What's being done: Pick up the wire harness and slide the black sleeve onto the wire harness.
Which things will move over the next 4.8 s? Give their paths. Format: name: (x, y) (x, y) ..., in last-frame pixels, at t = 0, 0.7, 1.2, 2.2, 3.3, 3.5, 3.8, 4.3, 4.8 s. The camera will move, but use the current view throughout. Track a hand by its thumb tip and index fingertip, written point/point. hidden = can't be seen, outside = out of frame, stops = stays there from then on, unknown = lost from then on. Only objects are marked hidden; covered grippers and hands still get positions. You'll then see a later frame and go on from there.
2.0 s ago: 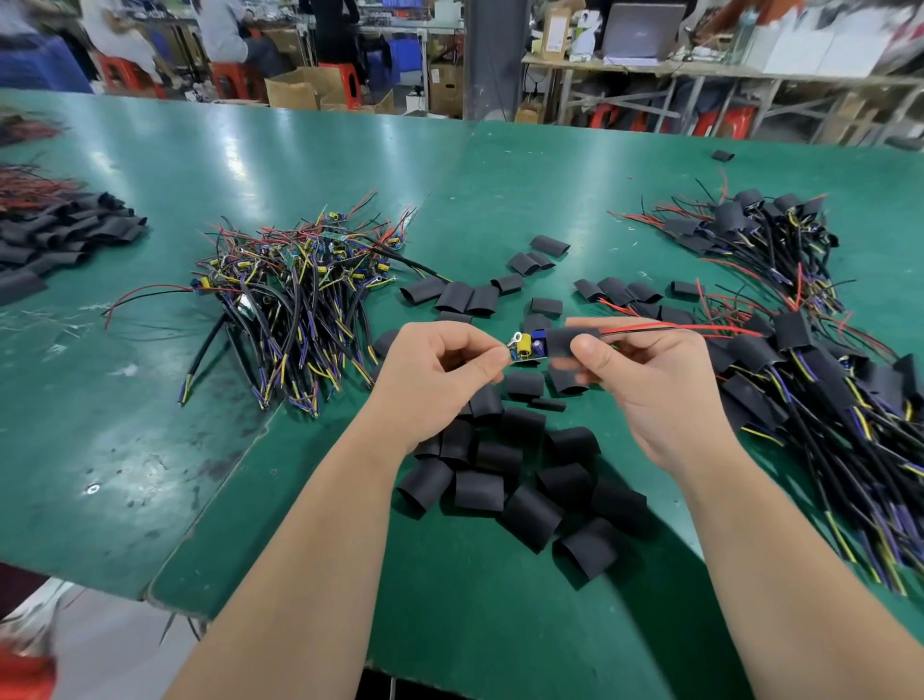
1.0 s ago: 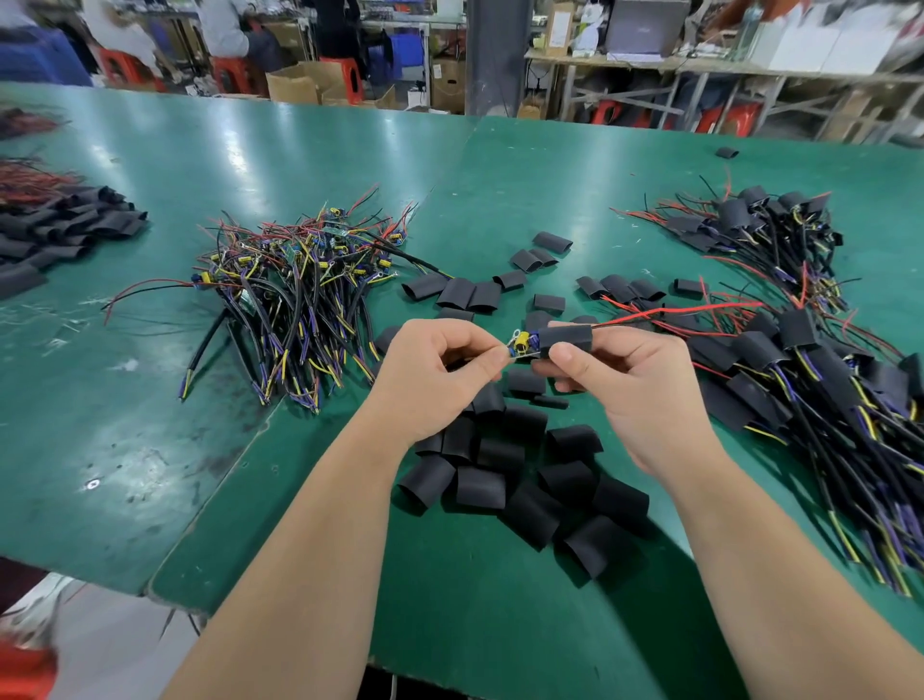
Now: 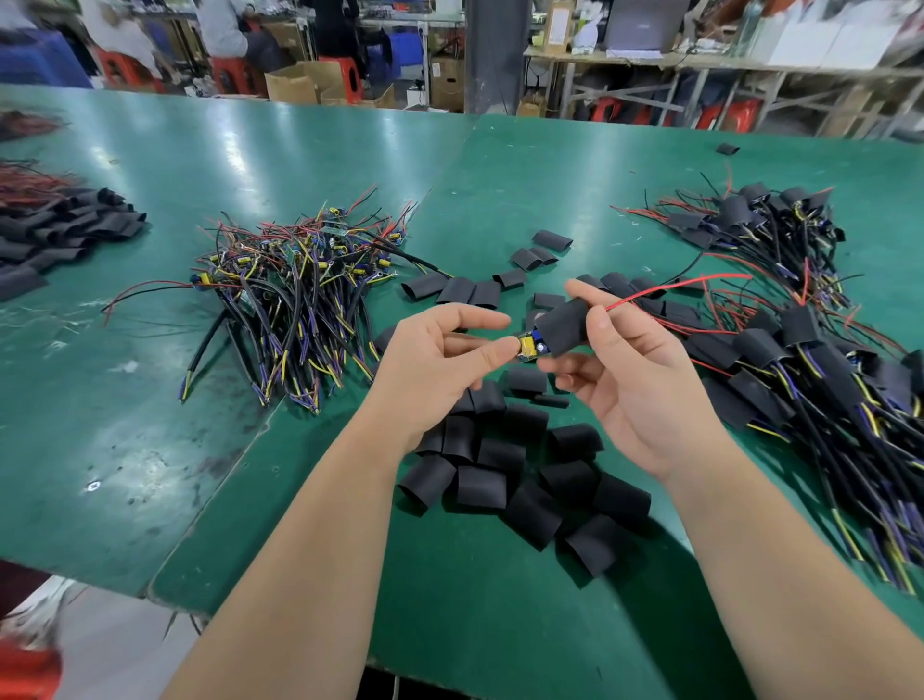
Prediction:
wire harness with small circuit board: (531, 345) (528, 337) (520, 332) (521, 342) (528, 335) (524, 327) (524, 331) (526, 332) (533, 339)
black sleeve: (562, 328) (563, 330) (554, 327) (546, 342) (552, 331) (548, 321) (547, 323) (544, 329) (547, 332)
right hand: (590, 316)/(562, 285) (559, 361)/(559, 297) (560, 352)/(552, 304) (532, 363)/(525, 361) (579, 321)/(539, 302) (579, 330)/(568, 307) (579, 333)/(556, 317) (568, 341)/(558, 318) (579, 328)/(560, 316)

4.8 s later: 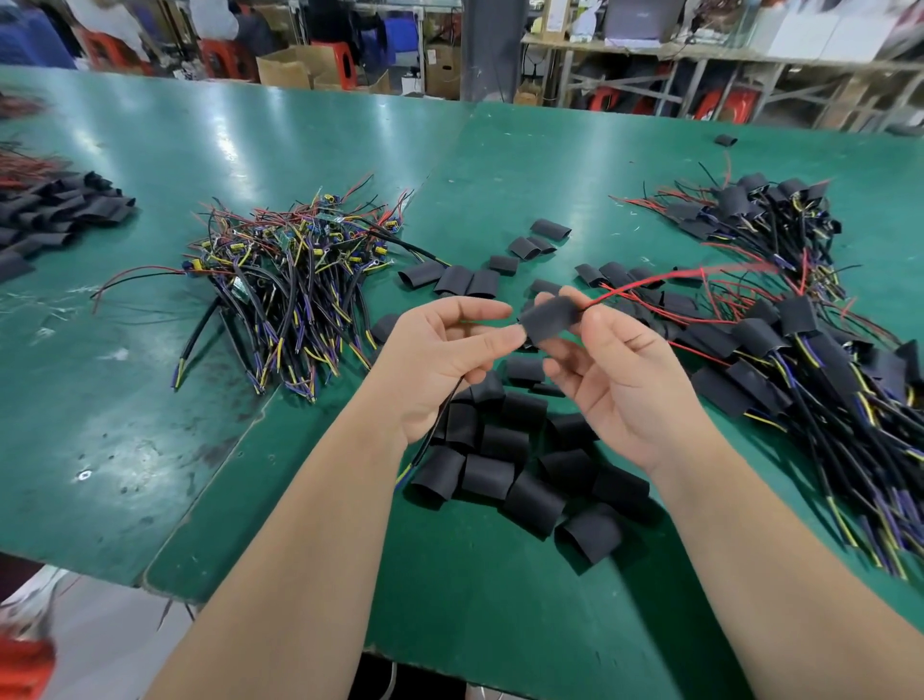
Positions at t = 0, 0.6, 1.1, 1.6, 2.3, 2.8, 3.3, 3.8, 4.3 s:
wire harness with small circuit board: (534, 326) (531, 333) (750, 237) (802, 312) hidden hidden hidden hidden hidden
black sleeve: (549, 319) (538, 330) (749, 216) (799, 306) hidden hidden hidden hidden hidden
wire harness with small circuit board: hidden hidden hidden hidden hidden (568, 258) (566, 317) (540, 319) (474, 299)
left hand: (518, 336)/(508, 317) (512, 340)/(500, 323) (420, 303)/(434, 305) (358, 334)/(363, 320) (318, 304)/(313, 301) (430, 274)/(457, 252) (503, 316)/(508, 326) (511, 330)/(505, 338) (440, 306)/(454, 315)
right hand: (582, 315)/(562, 303) (565, 326)/(535, 307) (758, 207)/(739, 205) (759, 309)/(773, 281) (644, 324)/(627, 316) (566, 350)/(564, 311) (588, 311)/(582, 304) (565, 318)/(562, 297) (511, 415)/(525, 397)

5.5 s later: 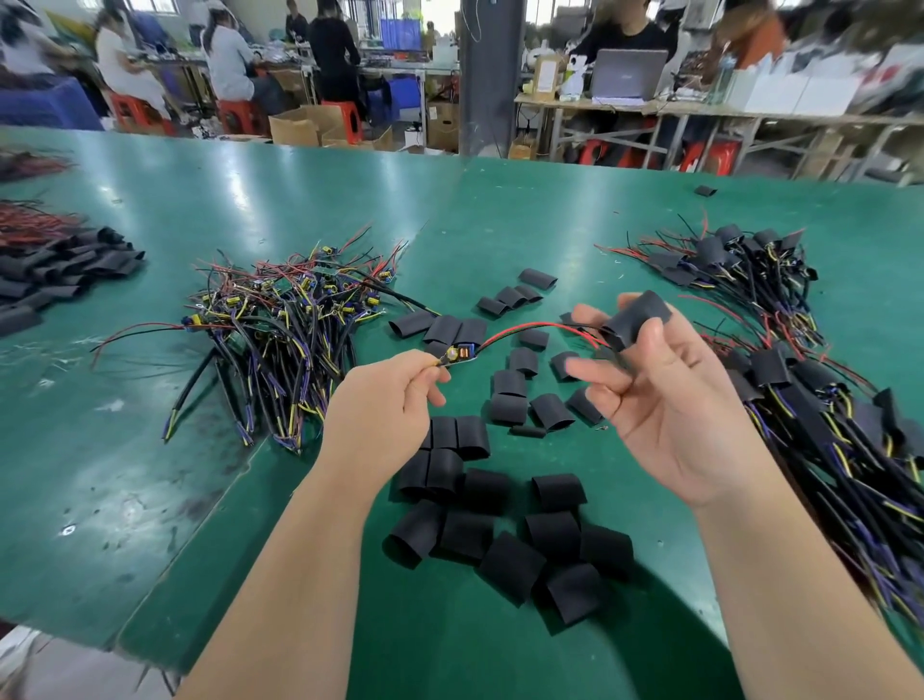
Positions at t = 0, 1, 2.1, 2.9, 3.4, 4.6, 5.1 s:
wire harness with small circuit board: (459, 352) (504, 362) (469, 375) (508, 371) (524, 387) (524, 392) (525, 377)
black sleeve: (635, 320) (595, 331) (639, 333) (614, 339) (579, 366) (571, 386) (555, 370)
left hand: (424, 367)/(444, 376) (501, 358)/(509, 376) (465, 380)/(478, 368) (479, 381)/(486, 375) (498, 396)/(508, 386) (503, 402)/(513, 397) (502, 385)/(511, 382)
right hand: (645, 322)/(621, 307) (616, 323)/(587, 331) (616, 341)/(645, 306) (609, 338)/(605, 310) (547, 362)/(556, 338) (529, 381)/(534, 365) (572, 358)/(576, 352)

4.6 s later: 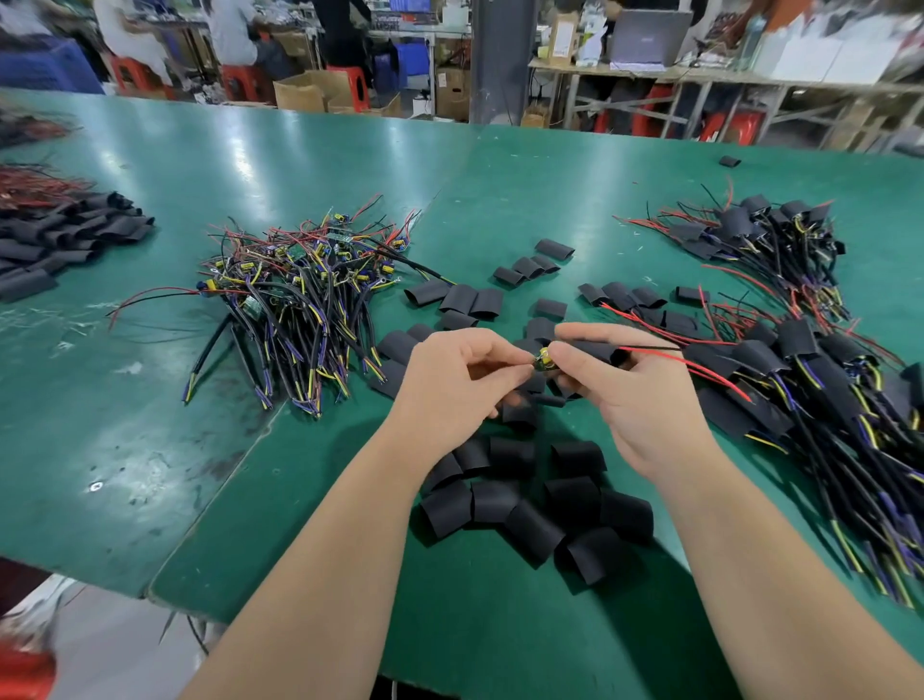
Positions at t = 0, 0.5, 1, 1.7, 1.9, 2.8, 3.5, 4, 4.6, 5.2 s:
wire harness with small circuit board: (546, 358) (548, 342) (548, 334) (548, 340) (544, 339) (537, 351) (545, 343) (759, 240) (782, 342) hidden
black sleeve: (595, 352) (581, 335) (581, 320) (583, 322) (585, 320) (544, 348) (552, 340) (762, 220) (782, 336) hidden
wire harness with small circuit board: hidden hidden hidden hidden hidden hidden hidden hidden (343, 319) (436, 300)
left hand: (524, 368)/(534, 362) (524, 351)/(534, 347) (528, 343)/(537, 337) (531, 346)/(532, 351) (531, 345)/(527, 347) (525, 354)/(518, 360) (526, 352)/(529, 347) (375, 337)/(357, 302) (328, 312)/(357, 318) (453, 319)/(456, 328)
right hand: (551, 347)/(556, 331) (597, 323)/(601, 318) (601, 312)/(587, 289) (592, 331)/(602, 301) (592, 331)/(602, 300) (550, 356)/(561, 335) (559, 351)/(558, 316) (786, 210)/(804, 202) (773, 344)/(764, 333) (582, 348)/(568, 331)

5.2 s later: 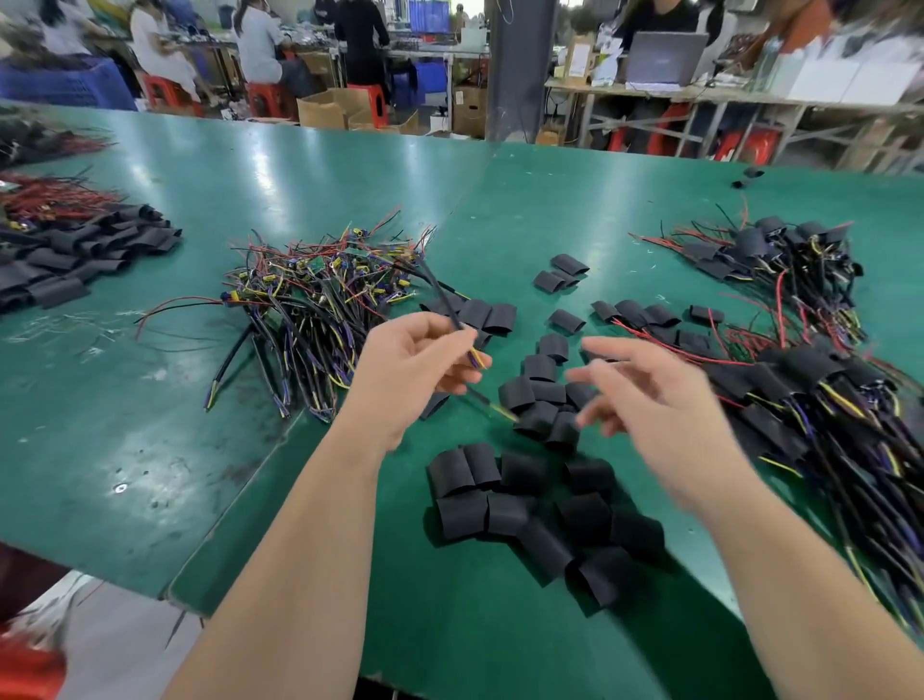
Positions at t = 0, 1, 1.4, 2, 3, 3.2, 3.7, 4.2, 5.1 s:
wire harness with small circuit board: (452, 318) (523, 358) (556, 339) (559, 379) (483, 335) (487, 336) (504, 343) (503, 337) (531, 383)
black sleeve: hidden hidden hidden hidden (529, 357) (541, 364) (671, 320) (694, 327) (723, 326)
left hand: (468, 336)/(470, 345) (515, 329)/(538, 342) (527, 353)/(545, 362) (532, 377)/(533, 380) (444, 343)/(463, 344) (445, 345)/(466, 349) (450, 359)/(477, 351) (445, 356)/(477, 348) (477, 380)/(506, 380)
right hand: (595, 367)/(581, 350) (555, 400)/(522, 392) (577, 383)/(564, 336) (573, 366)/(578, 371) (530, 370)/(516, 328) (535, 378)/(553, 374) (662, 326)/(675, 321) (704, 319)/(672, 316) (691, 318)/(693, 312)

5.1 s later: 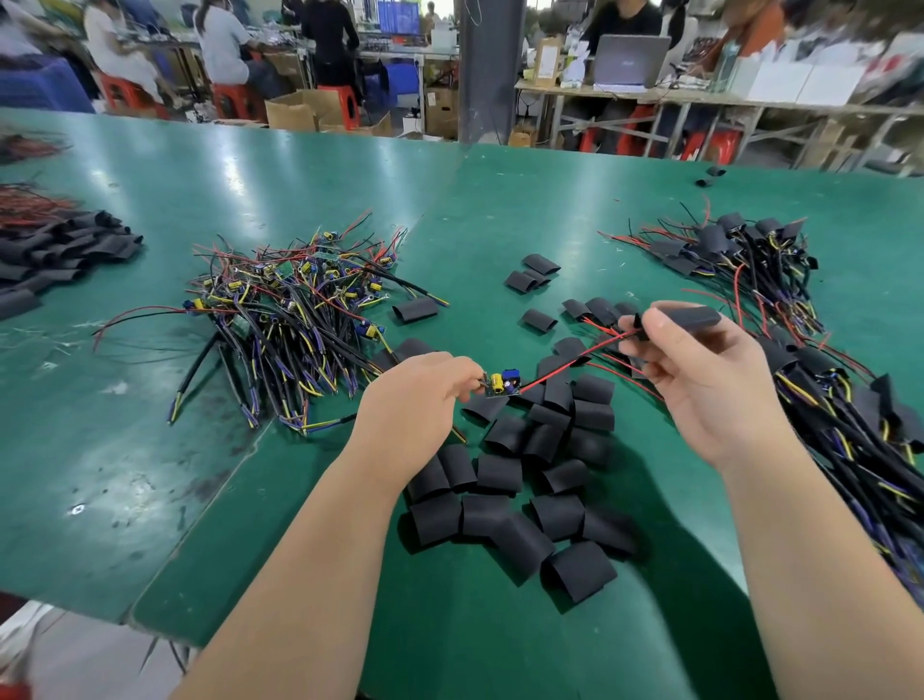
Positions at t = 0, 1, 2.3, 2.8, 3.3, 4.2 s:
wire harness with small circuit board: (502, 382) (530, 359) (761, 342) (768, 348) stops
black sleeve: (681, 320) (584, 345) (761, 335) (768, 343) stops
wire harness with small circuit board: hidden hidden hidden (411, 334) (517, 377) (500, 366)
left hand: (449, 382)/(478, 380) (488, 355)/(501, 358) (375, 367)/(368, 367) (420, 351)/(426, 325) (500, 391)/(503, 382) (468, 364)/(476, 381)
right hand: (653, 314)/(655, 307) (588, 346)/(572, 323) (774, 345)/(757, 310) (622, 344)/(604, 333) (612, 306)/(587, 311) (521, 391)/(519, 349)

